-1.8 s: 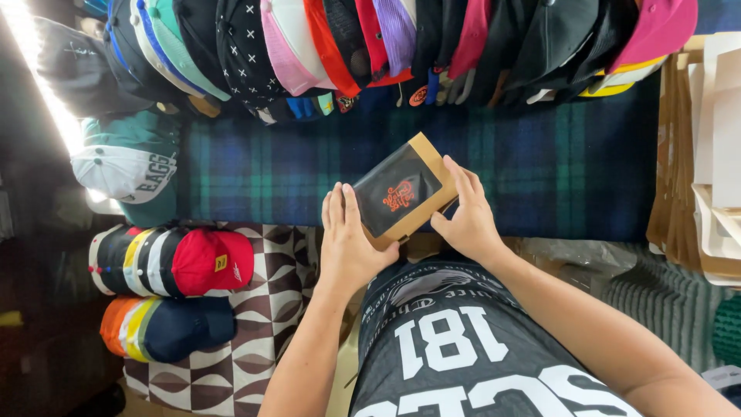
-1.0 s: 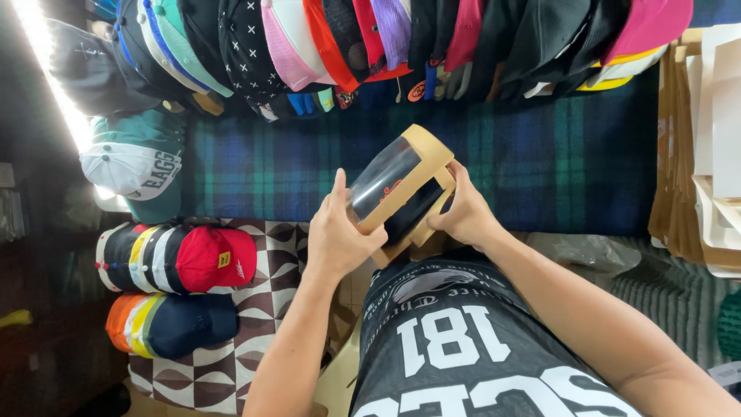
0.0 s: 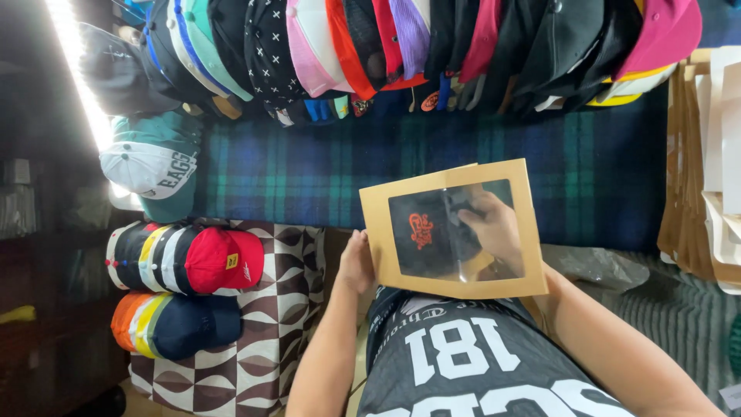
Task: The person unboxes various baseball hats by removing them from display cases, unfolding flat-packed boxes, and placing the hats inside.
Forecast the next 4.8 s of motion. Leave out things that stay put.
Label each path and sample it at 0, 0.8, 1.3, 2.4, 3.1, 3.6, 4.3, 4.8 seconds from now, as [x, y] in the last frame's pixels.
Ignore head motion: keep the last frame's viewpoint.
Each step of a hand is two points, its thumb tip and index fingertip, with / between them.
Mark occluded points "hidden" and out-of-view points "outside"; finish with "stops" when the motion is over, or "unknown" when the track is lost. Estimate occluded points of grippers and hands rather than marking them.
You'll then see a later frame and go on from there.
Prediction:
cardboard window box: [452, 229] [396, 220] [405, 217] [417, 182] [388, 187] [390, 196] [309, 195] [299, 212]
black cap with orange logo: [438, 234] [726, 88] [658, 5] [675, 25] stops
left hand: [361, 225]/[381, 223] [341, 249]/[354, 232] [347, 250]/[356, 236] [407, 202]/[389, 165] [364, 168]/[367, 143] [346, 228]/[342, 197] [294, 174]/[280, 169] [278, 159]/[264, 138]
right hand: [455, 214]/[468, 210] outside [698, 14]/outside [417, 185]/[437, 140] [419, 195]/[450, 166] [452, 197]/[433, 202] [425, 237]/[384, 188] [423, 232]/[458, 205]

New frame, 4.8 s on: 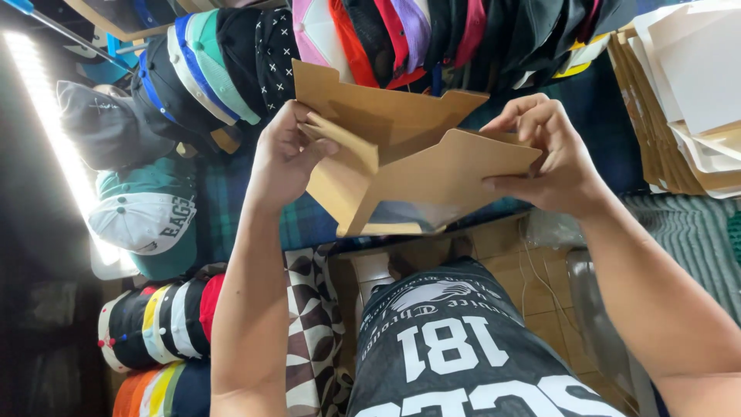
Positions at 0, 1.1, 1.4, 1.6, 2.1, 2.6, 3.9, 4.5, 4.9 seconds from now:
cardboard window box: [405, 156] [611, 85] outside outside outside outside [727, 74] stops
cardboard window box: hidden hidden outside outside outside outside outside [479, 93] [427, 178]
black cap with orange logo: hidden hidden hidden hidden outside outside outside [470, 108] [422, 183]
left hand: [335, 143]/[319, 124] [491, 126]/[488, 117] [601, 97]/[584, 78] [625, 119]/[613, 90] [543, 196]/[529, 178] [516, 206]/[500, 191] outside [415, 135]/[397, 147] [430, 225]/[379, 199]
right hand: [491, 178]/[525, 138] [661, 142]/[668, 124] outside outside [679, 110]/[688, 89] [663, 113]/[678, 86] [634, 108]/[645, 86] [525, 162]/[584, 83] [459, 184]/[483, 129]

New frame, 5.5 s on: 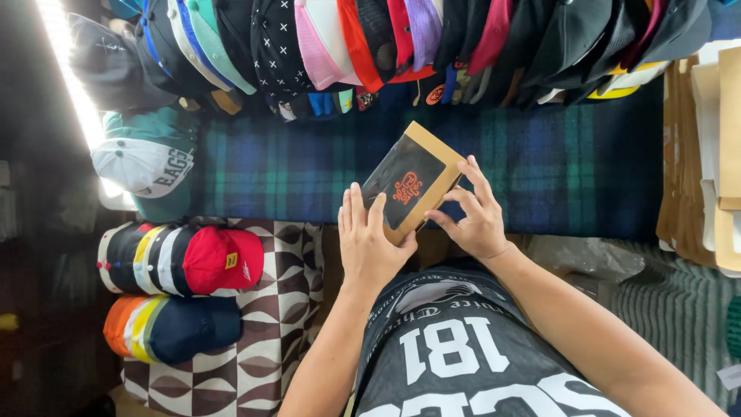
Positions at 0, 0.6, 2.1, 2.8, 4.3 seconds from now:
cardboard window box: [408, 183] [422, 185] [410, 201] [395, 206] [475, 212]
black cap with orange logo: [404, 185] [419, 198] [509, 174] outside outside
left hand: [410, 235]/[381, 194] [410, 217]/[372, 182] [336, 235]/[338, 225] [341, 245]/[348, 227] [415, 255]/[385, 237]
right hand: [424, 211]/[444, 196] [441, 208]/[455, 205] [541, 169]/[551, 165] outside outside

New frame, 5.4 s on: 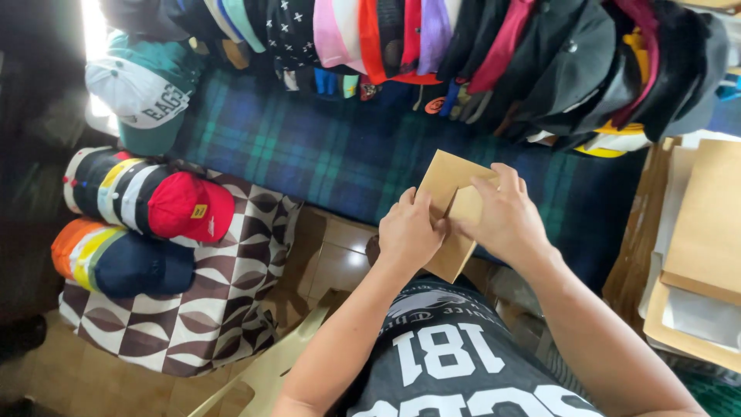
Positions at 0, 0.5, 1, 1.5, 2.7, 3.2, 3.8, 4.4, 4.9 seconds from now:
cardboard window box: [454, 214] [474, 231] [472, 226] [444, 227] [514, 171] [639, 174] outside [711, 247] [711, 247]
left hand: [444, 224]/[427, 206] [450, 232]/[447, 207] [411, 207]/[421, 191] [415, 268]/[405, 244] [408, 167]/[405, 146] [499, 168]/[491, 146] [477, 252]/[473, 229] [425, 262]/[416, 236] [488, 202]/[483, 173]
right hand: [455, 227]/[476, 181] [488, 259]/[507, 209] [537, 229]/[527, 233] [501, 270]/[502, 246] [583, 199]/[581, 191] [686, 273]/[698, 264] [713, 275]/outside [672, 207]/[706, 192] outside

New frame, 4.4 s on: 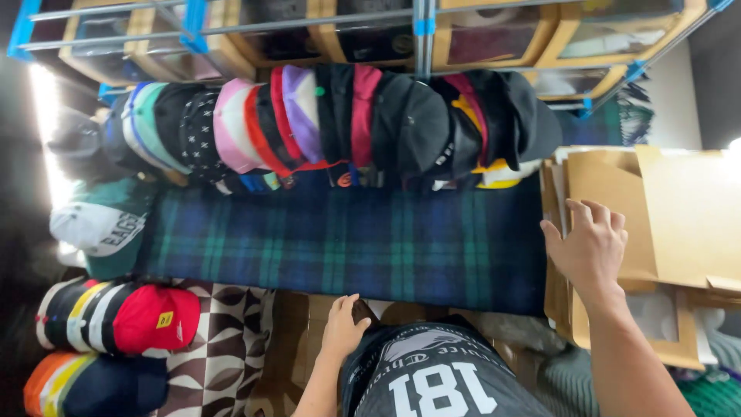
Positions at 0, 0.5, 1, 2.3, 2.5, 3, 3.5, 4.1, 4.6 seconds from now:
cardboard window box: hidden outside outside [315, 280] [314, 285] [319, 284] [321, 277] [321, 273] [317, 271]
gray cap with round emblem: hidden outside outside [314, 286] [312, 291] [315, 291] [316, 288] [316, 284] [314, 282]
left hand: [367, 320]/[357, 296] [387, 254]/[379, 230] [415, 241]/[408, 215] [330, 328]/[260, 296] [326, 328]/[261, 298] [331, 331]/[271, 293] [337, 322]/[275, 293] [336, 317]/[274, 288] [324, 319]/[276, 274]
right hand: [547, 222]/[572, 203] [568, 3]/outside outside [354, 274]/[355, 254] [350, 288]/[349, 264] [348, 306]/[353, 267] [345, 299]/[352, 285] [346, 297]/[354, 288] [344, 296]/[357, 290]

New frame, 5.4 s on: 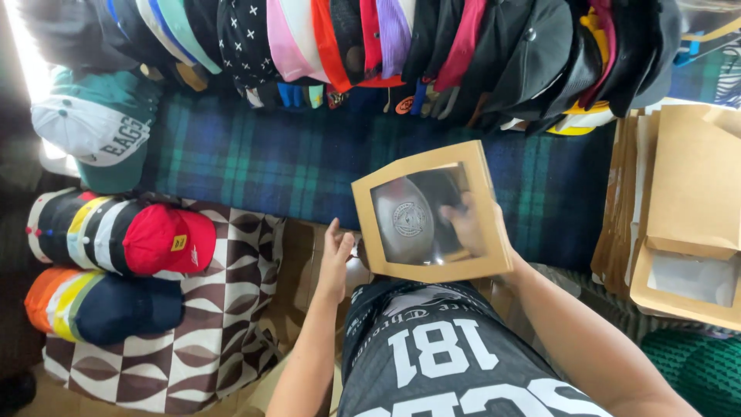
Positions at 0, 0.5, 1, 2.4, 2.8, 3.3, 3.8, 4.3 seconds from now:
cardboard window box: [431, 214] [399, 199] [383, 228] [378, 252] [405, 228] [397, 218] [377, 199] [368, 202]
gray cap with round emblem: [417, 218] [521, 189] [688, 58] [640, 54] [621, 55] [655, 46] stops
left hand: [350, 236]/[341, 221] [312, 234]/[325, 214] [326, 264]/[339, 237] [325, 288]/[336, 265] [348, 254]/[363, 236] [355, 256]/[349, 231] [388, 263]/[338, 192] [349, 205]/[334, 184]
right hand: [440, 209]/[457, 207] [583, 196]/[581, 197] [722, 77]/[720, 56] [664, 2]/[647, 16] outside outside [454, 169]/[459, 149] [371, 206]/[380, 178]

